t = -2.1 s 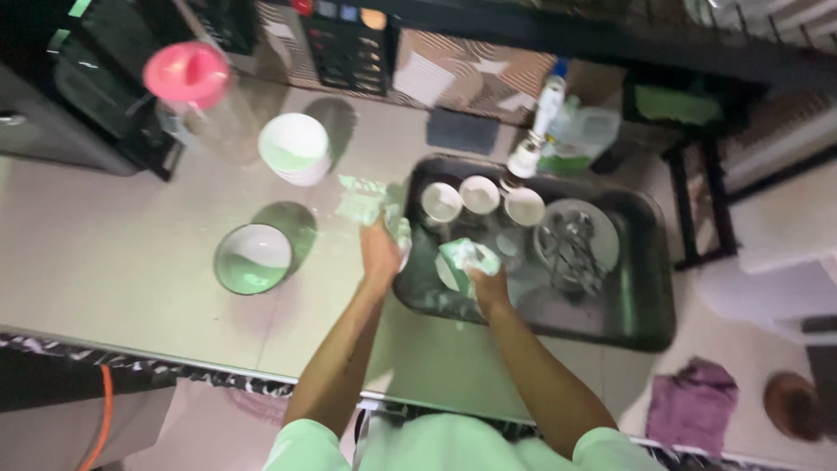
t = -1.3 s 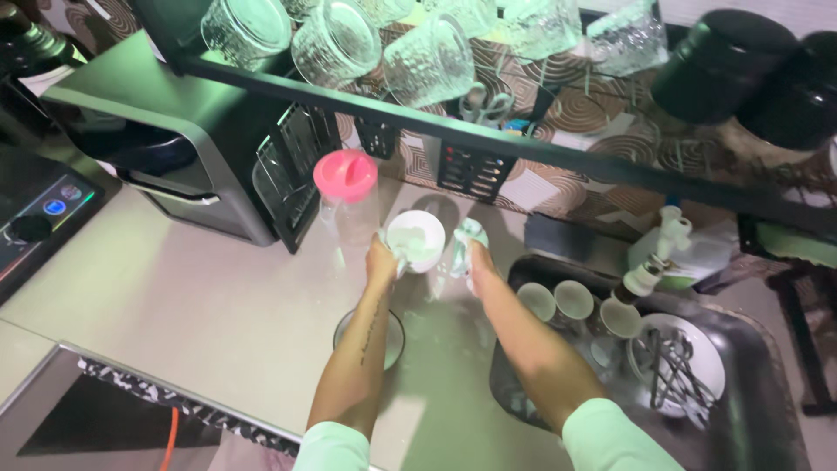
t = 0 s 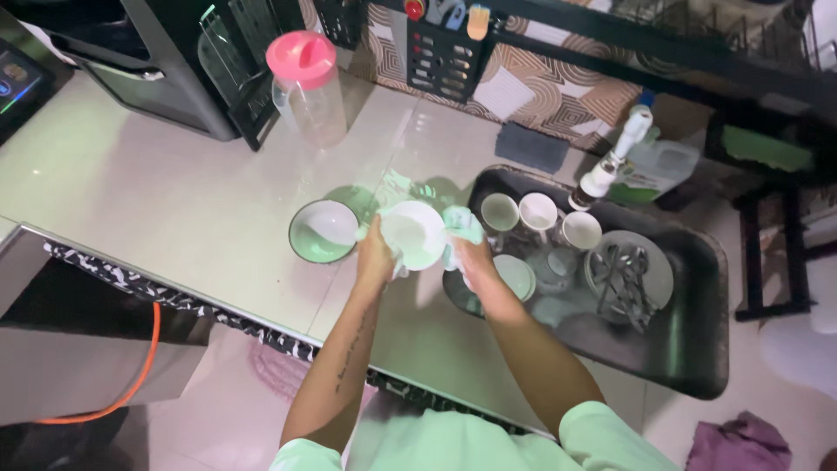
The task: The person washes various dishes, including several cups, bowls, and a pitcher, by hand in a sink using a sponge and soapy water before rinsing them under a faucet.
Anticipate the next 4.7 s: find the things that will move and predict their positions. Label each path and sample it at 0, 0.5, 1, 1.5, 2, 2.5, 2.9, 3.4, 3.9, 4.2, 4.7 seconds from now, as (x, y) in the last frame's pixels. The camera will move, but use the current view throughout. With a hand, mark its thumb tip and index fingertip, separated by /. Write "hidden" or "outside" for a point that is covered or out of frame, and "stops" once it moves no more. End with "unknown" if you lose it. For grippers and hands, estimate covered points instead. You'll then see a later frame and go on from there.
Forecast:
green soapy sponge: (460, 229) (490, 247) (584, 292) (579, 309) (581, 301) (572, 304) (556, 301) (564, 282) (615, 289) (585, 299) (599, 286)
white bowl: (412, 234) (408, 240) (541, 295) (569, 308) (567, 308) (561, 306) (561, 288) (561, 286) (571, 292) (561, 288) (590, 302)
left hand: (389, 242)/(379, 213) (390, 258)/(374, 221) (504, 263)/(546, 272) (544, 280)/(575, 286) (551, 287)/(575, 287) (549, 284)/(568, 280) (547, 276)/(560, 265) (557, 282)/(560, 258) (542, 274)/(554, 263) (561, 292)/(567, 275) (580, 333)/(589, 313)
right hand: (447, 233)/(449, 219) (476, 250)/(481, 229) (561, 300)/(569, 273) (553, 320)/(561, 299) (553, 310)/(555, 301) (546, 311)/(548, 294) (543, 320)/(540, 299) (546, 295)/(540, 283) (602, 284)/(607, 274) (562, 298)/(578, 285) (568, 308)/(576, 282)

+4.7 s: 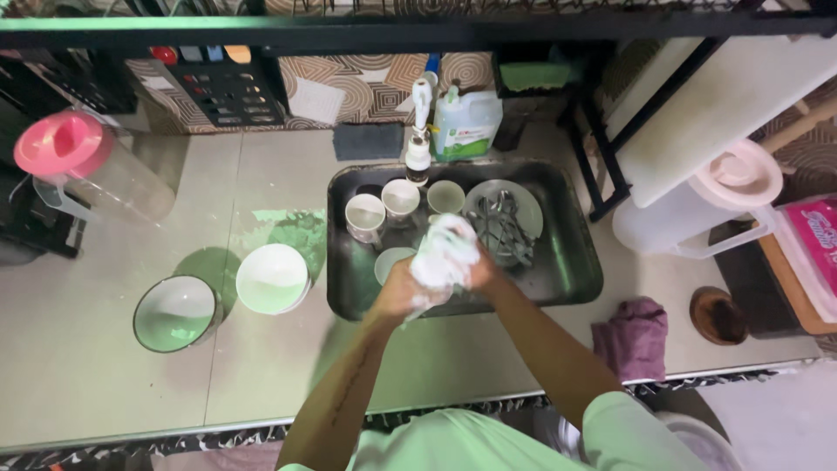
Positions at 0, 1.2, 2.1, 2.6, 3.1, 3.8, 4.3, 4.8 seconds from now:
green soapy sponge: (451, 241) (471, 253) (476, 235) (459, 245) (464, 270) (458, 241) (451, 278) (469, 266)
white bowl: (438, 263) (443, 264) (426, 255) (439, 266) (432, 250) (435, 259) (420, 245) (428, 250)
left hand: (444, 293)/(447, 271) (457, 301)/(455, 272) (445, 282)/(431, 256) (452, 298)/(447, 272) (448, 282)/(439, 248) (425, 252)/(424, 242) (402, 244)/(406, 238) (386, 236)/(401, 231)
right hand: (434, 272)/(431, 246) (427, 275)/(424, 255) (462, 238)/(458, 212) (436, 262)/(437, 236) (435, 275)/(431, 254) (443, 259)/(440, 242) (432, 256)/(434, 240) (463, 245)/(450, 235)

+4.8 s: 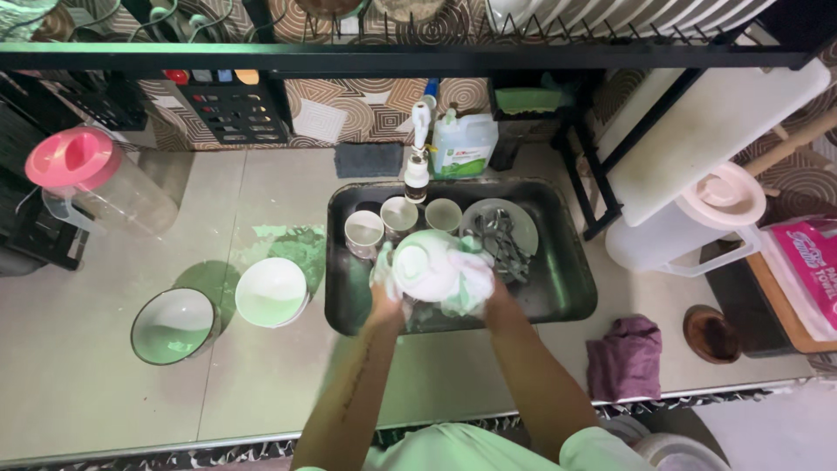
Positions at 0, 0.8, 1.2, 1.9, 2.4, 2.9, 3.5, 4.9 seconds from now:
green soapy sponge: (467, 281) (426, 274) (432, 278) (439, 273) (410, 288) (411, 285) (427, 285) (277, 273)
white bowl: (426, 266) (410, 271) (413, 279) (414, 264) (412, 268) (403, 268) (368, 280) (368, 280)
white bowl: (271, 292) (271, 292) (271, 292) (271, 292) (271, 292) (271, 292) (271, 292) (246, 285)
left hand: (386, 251)/(400, 247) (391, 258)/(417, 249) (398, 262)/(420, 254) (391, 252)/(402, 250) (380, 265)/(385, 263) (399, 288)/(396, 276) (393, 288)/(389, 274) (223, 309)/(205, 291)
right hand: (461, 260)/(449, 250) (398, 323)/(401, 277) (405, 322)/(406, 296) (420, 292)/(414, 266) (413, 304)/(413, 289) (419, 296)/(416, 291) (425, 270)/(417, 273) (281, 263)/(282, 255)

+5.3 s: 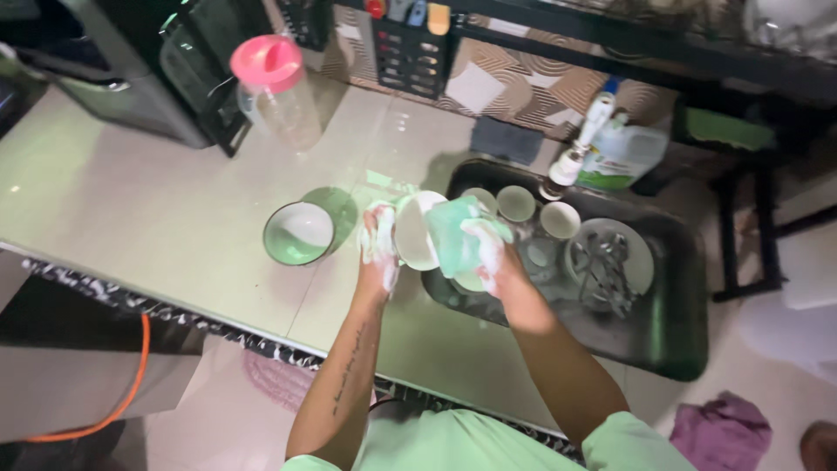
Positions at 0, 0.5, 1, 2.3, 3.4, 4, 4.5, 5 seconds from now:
green soapy sponge: (458, 235) (603, 294) (663, 326) (566, 310) (539, 307) (547, 288) (551, 305) (571, 295)
white bowl: (421, 230) (528, 274) (566, 287) (558, 294) (533, 280) (526, 279) (523, 282) (538, 288)
left hand: (398, 232)/(394, 204) (504, 253)/(531, 249) (590, 313)/(575, 260) (579, 315)/(566, 274) (561, 296)/(538, 259) (551, 297)/(518, 249) (549, 303)/(521, 254) (536, 299)/(525, 266)
right hand: (469, 226)/(465, 215) (612, 295)/(593, 279) (691, 336)/(666, 300) (547, 324)/(539, 297) (512, 313)/(525, 304) (517, 283)/(513, 273) (526, 278)/(513, 274) (545, 288)/(556, 277)

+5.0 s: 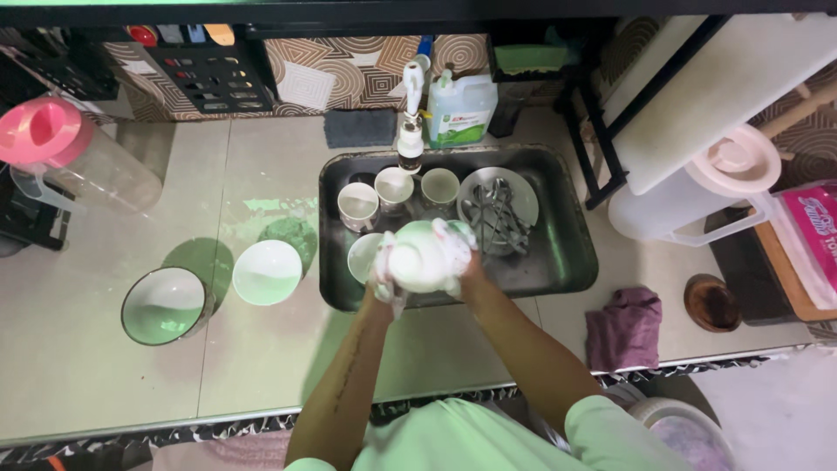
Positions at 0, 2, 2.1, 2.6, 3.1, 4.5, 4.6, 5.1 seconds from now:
green soapy sponge: (454, 249) (441, 240) (432, 254) (443, 289) (457, 248) (433, 268) (433, 262) (465, 257)
white bowl: (420, 256) (419, 259) (417, 247) (436, 254) (419, 256) (404, 252) (400, 252) (375, 250)
left hand: (416, 271)/(398, 242) (415, 264)/(416, 252) (414, 269)/(413, 253) (412, 265)/(416, 246) (407, 257)/(409, 239) (383, 250)/(400, 243) (377, 246)/(395, 241) (391, 273)/(389, 269)
right hand: (429, 252)/(435, 237) (432, 240)/(425, 225) (415, 264)/(410, 249) (428, 253)/(421, 242) (445, 236)/(434, 229) (410, 267)/(403, 251) (418, 264)/(411, 249) (450, 245)/(445, 242)

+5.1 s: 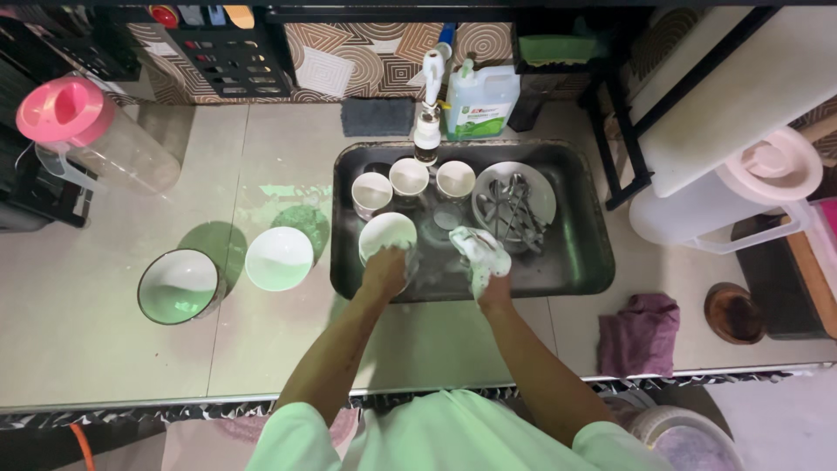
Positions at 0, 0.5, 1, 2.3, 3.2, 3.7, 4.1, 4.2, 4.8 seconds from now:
green soapy sponge: (479, 251) (469, 245) (458, 197) (420, 193) (419, 216) (421, 197) (447, 198) (440, 201) (469, 230)
left hand: (402, 263)/(400, 259) (407, 266)/(398, 266) (456, 218)/(457, 221) (417, 185)/(420, 178) (429, 202)/(436, 203) (428, 194)/(436, 198) (433, 197)/(425, 204) (429, 192)/(421, 198) (434, 199)/(440, 202)
right hand: (464, 238)/(458, 235) (468, 235)/(462, 225) (476, 190)/(474, 180) (436, 145)/(430, 159) (421, 203)/(416, 195) (455, 188)/(452, 176) (462, 172)/(432, 179) (458, 173)/(431, 180) (459, 225)/(454, 215)

